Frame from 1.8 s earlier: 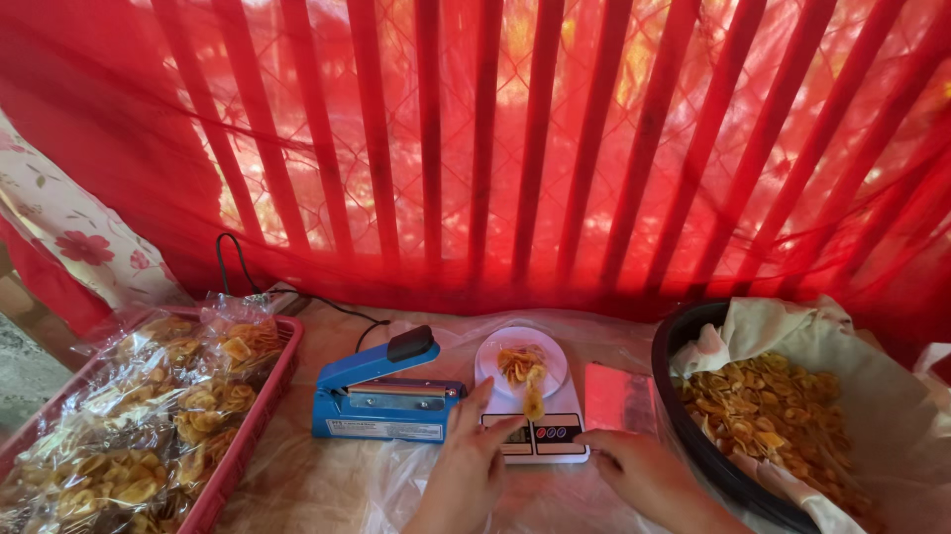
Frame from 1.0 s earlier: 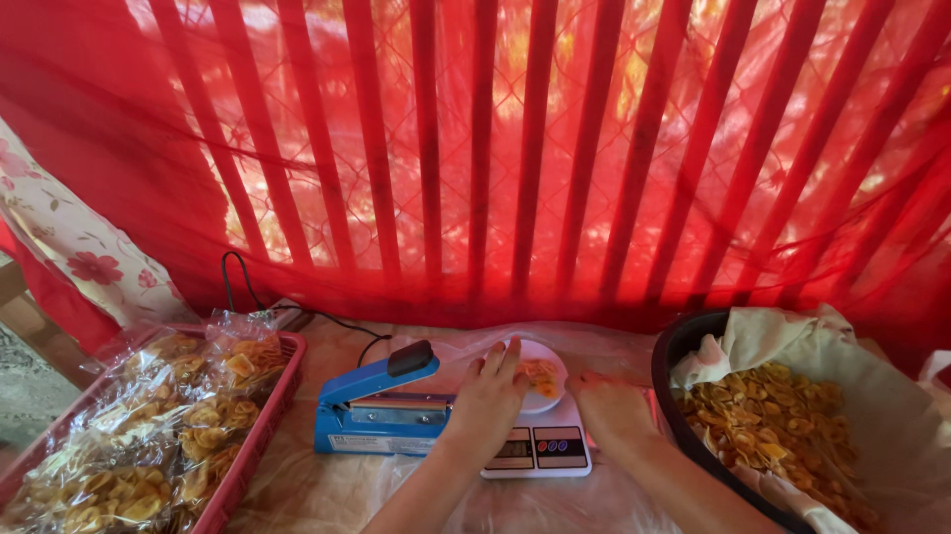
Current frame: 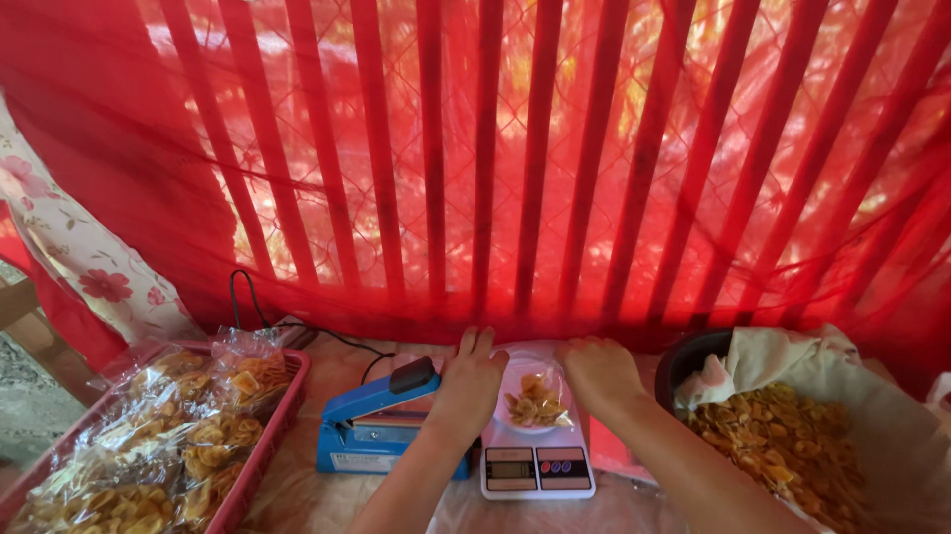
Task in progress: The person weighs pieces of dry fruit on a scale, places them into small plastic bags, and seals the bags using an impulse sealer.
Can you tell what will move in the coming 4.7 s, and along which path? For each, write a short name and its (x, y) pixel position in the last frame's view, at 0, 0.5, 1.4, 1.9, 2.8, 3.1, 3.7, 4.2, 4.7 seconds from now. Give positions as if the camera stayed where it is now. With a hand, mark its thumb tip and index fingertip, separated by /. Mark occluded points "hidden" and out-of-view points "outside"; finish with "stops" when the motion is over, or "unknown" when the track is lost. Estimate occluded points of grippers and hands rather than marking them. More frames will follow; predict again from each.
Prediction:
clear bag of dried fruit chips: (536, 398) (525, 382) (525, 382) (525, 382) (561, 431) (561, 452) (533, 499) (533, 490) (517, 391)
left hand: (492, 376)/(499, 358) (503, 439)/(510, 409) (497, 450)/(521, 409) (504, 436)/(519, 407) (547, 407)/(545, 391) (548, 427)/(530, 386) (501, 448)/(511, 456) (499, 451)/(510, 458) (406, 454)/(419, 436)
right hand: (573, 368)/(571, 367) (583, 430)/(561, 409) (592, 457)/(566, 425) (579, 439)/(547, 404) (591, 412)/(589, 398) (594, 427)/(594, 392) (559, 467)/(548, 457) (562, 452)/(542, 445) (524, 360)/(516, 359)

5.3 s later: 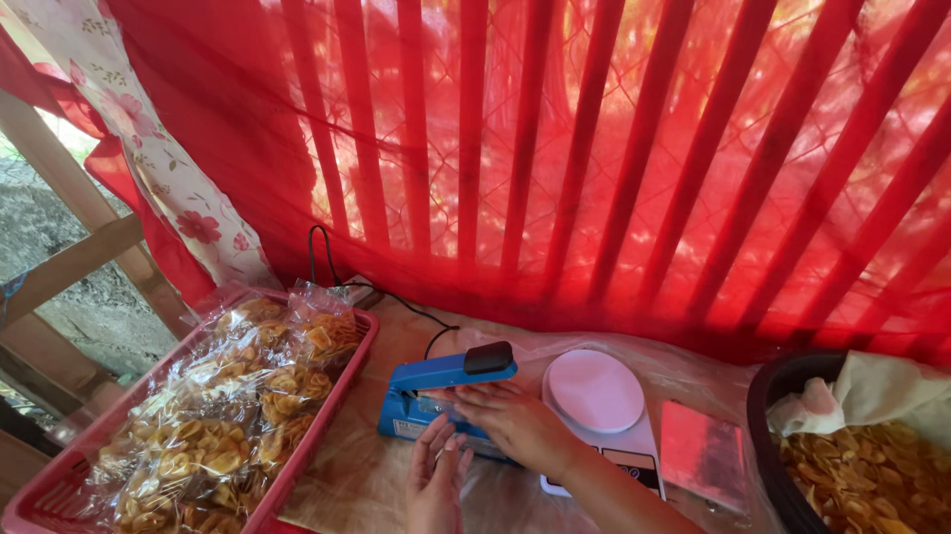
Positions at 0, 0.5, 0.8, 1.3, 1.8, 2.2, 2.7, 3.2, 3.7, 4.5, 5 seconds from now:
clear bag of dried fruit chips: (453, 395) (464, 396) (471, 394) (468, 396) (463, 381) (466, 369) (468, 370) (470, 371) (468, 371) (467, 396) (464, 371)
blue impulse sealer: (443, 396) (443, 396) (443, 396) (453, 403) stops
left hand: (450, 445)/(441, 421) (451, 422)/(443, 405) (464, 423)/(443, 407) (466, 420)/(444, 404) (467, 420)/(434, 400) (466, 421)/(430, 398) (468, 419)/(428, 398) (469, 422)/(430, 399) (468, 423)/(427, 400) (466, 416)/(426, 393) (467, 416)/(427, 393)
right hand: (480, 425)/(456, 406) (499, 429)/(474, 407) (514, 445)/(488, 422) (494, 387)/(477, 355) (512, 403)/(497, 379) (513, 405)/(498, 381) (513, 403)/(500, 385) (520, 405)/(504, 390) (522, 414)/(503, 391) (505, 385)/(478, 364) (517, 407)/(491, 382)

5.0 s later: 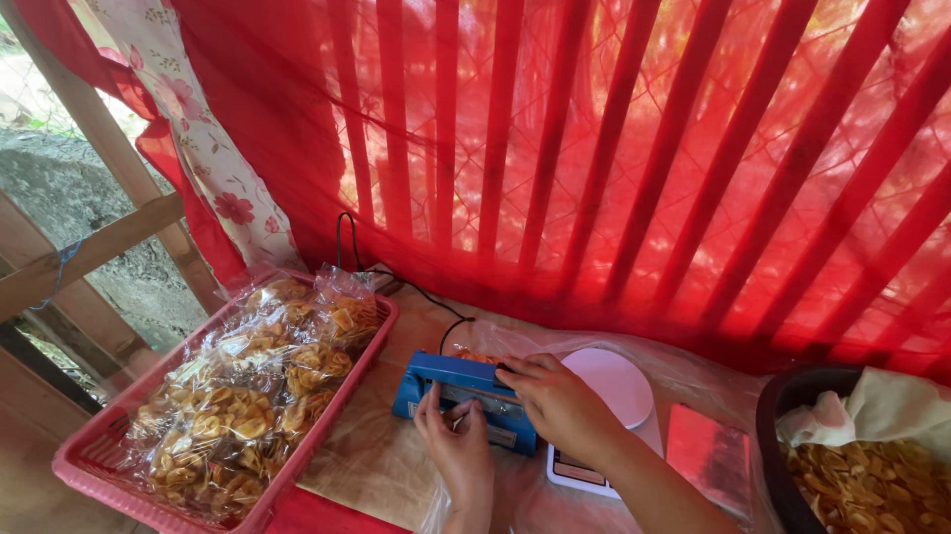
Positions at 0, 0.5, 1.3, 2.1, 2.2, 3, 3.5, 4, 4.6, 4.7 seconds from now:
clear bag of dried fruit chips: (474, 360) (473, 360) (478, 359) (477, 392) (480, 393) (608, 473) (596, 503) (413, 395) (145, 413) (141, 408)
left hand: (475, 404)/(437, 379) (474, 405)/(435, 388) (472, 395)/(483, 406) (478, 397)/(486, 411) (478, 399)/(487, 408) (572, 438)/(560, 401) (584, 487)/(585, 467) (368, 384)/(389, 385) (140, 390)/(131, 392) (154, 393)/(122, 384)
right hand: (525, 399)/(501, 372) (524, 403)/(503, 376) (530, 401)/(501, 376) (526, 389)/(501, 368) (521, 377)/(497, 354) (610, 477)/(590, 449) (604, 486)/(579, 476) (604, 521)/(582, 496) outside/(589, 507) outside/(587, 506)

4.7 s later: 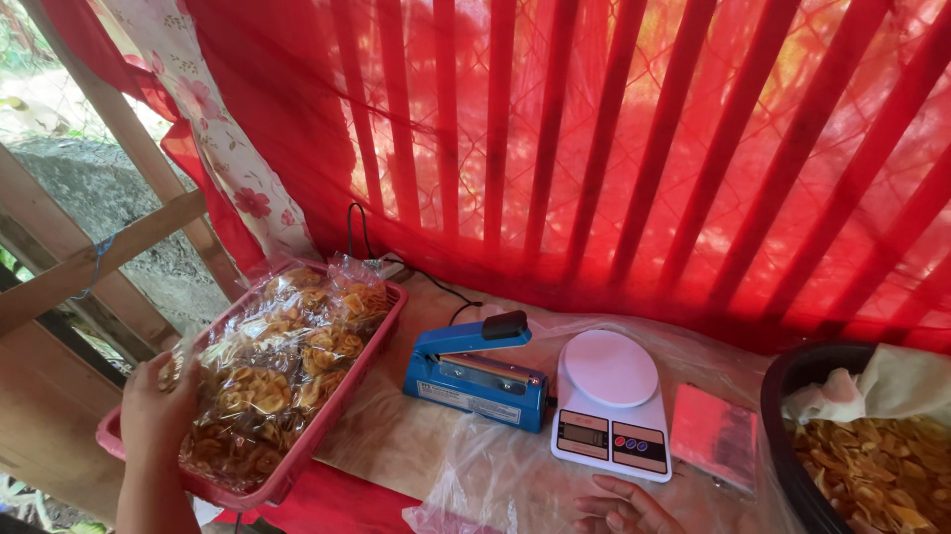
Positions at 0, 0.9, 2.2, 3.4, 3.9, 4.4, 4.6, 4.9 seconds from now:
clear bag of dried fruit chips: (181, 374) (177, 401) (177, 401) (177, 401) (177, 401) hidden hidden hidden
small clear plastic bag: hidden hidden (762, 456) (730, 451) (693, 464) (696, 458) (705, 434) (704, 424)
left hand: (193, 362)/(164, 355) (622, 486)/(632, 445) (671, 439)/(684, 423) (678, 437)/(672, 445) (693, 485)/(678, 475) (666, 460)/(683, 450) (668, 442)/(686, 425) (674, 433)/(689, 411)
right hand: (614, 509)/(597, 481) (742, 477)/(736, 457) (798, 475)/(783, 457) (788, 489)/(791, 468) (700, 463)/(713, 451) (727, 475)/(705, 434) (769, 463)/(749, 434) (838, 496)/(824, 460)

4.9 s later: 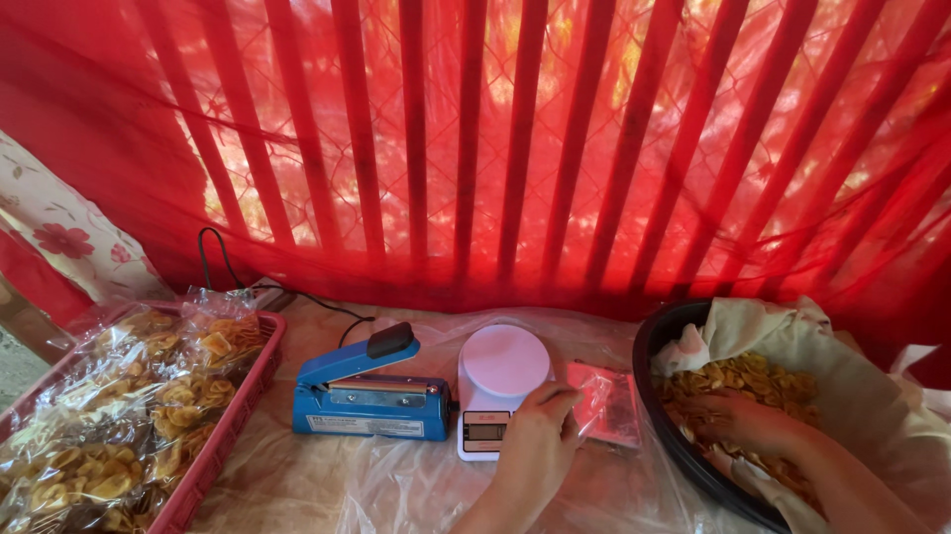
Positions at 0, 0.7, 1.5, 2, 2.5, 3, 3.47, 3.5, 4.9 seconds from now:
small clear plastic bag: (590, 403) (571, 399) (576, 399) (574, 400) (574, 397) (574, 399) (595, 404) (593, 406) (576, 391)
pinch of dried fruit chips: hidden hidden hidden hidden hidden (786, 366) (604, 376) (598, 376) hidden
left hand: (567, 418)/(576, 394) (549, 408)/(558, 392) (554, 408)/(563, 389) (550, 411)/(560, 392) (551, 408)/(561, 392) (549, 415)/(559, 395) (584, 406)/(587, 385) (584, 407)/(587, 385) (562, 399)/(565, 363)
right hand: (701, 433)/(688, 404) (771, 415)/(757, 406) (756, 395)/(737, 383) (780, 400)/(775, 354) (818, 387)/(818, 363) (778, 374)/(778, 357) (613, 380)/(602, 375) (603, 383)/(591, 376) (749, 391)/(741, 375)

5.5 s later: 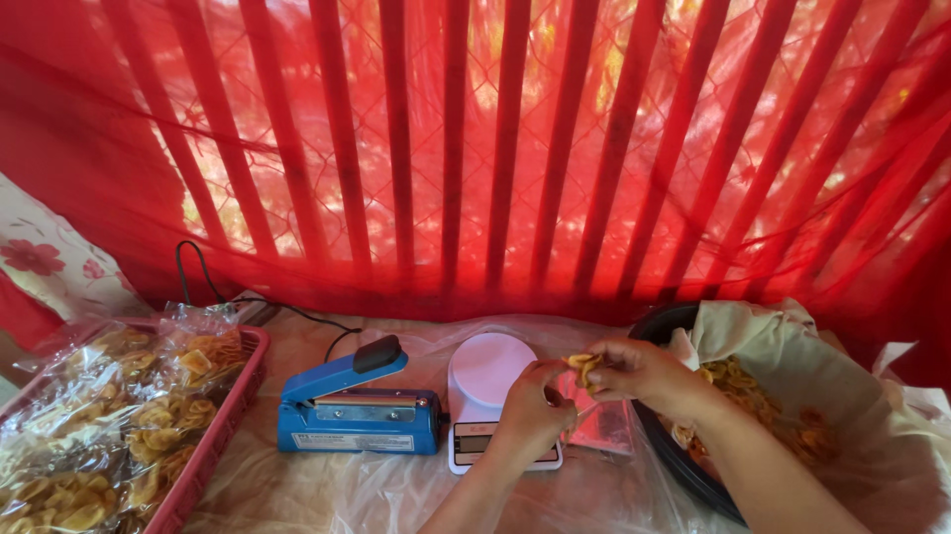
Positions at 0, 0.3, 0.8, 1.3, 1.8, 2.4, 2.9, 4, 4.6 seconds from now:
small clear plastic bag: (572, 406) (566, 397) (553, 385) (560, 388) (576, 411) (552, 392) (551, 405) (531, 394) (555, 419)
pinch of dried fruit chips: (582, 366) (569, 392) hidden hidden hidden hidden hidden hidden hidden
pinch of dried fruit chips: hidden hidden hidden (749, 396) (591, 375) (554, 384) hidden hidden hidden
left hand: (567, 406)/(570, 372) (568, 401)/(562, 363) (556, 392)/(546, 354) (560, 398)/(556, 361) (579, 409)/(568, 369) (556, 399)/(556, 361) (549, 397)/(555, 358) (525, 381)/(519, 379) (548, 383)/(539, 380)
right hand: (591, 377)/(575, 362) (594, 387)/(574, 361) (702, 432)/(695, 397) (741, 406)/(731, 391) (582, 369)/(583, 351) (562, 380)/(555, 365) (553, 373)/(554, 363) (548, 428)/(555, 409) (569, 419)/(560, 398)

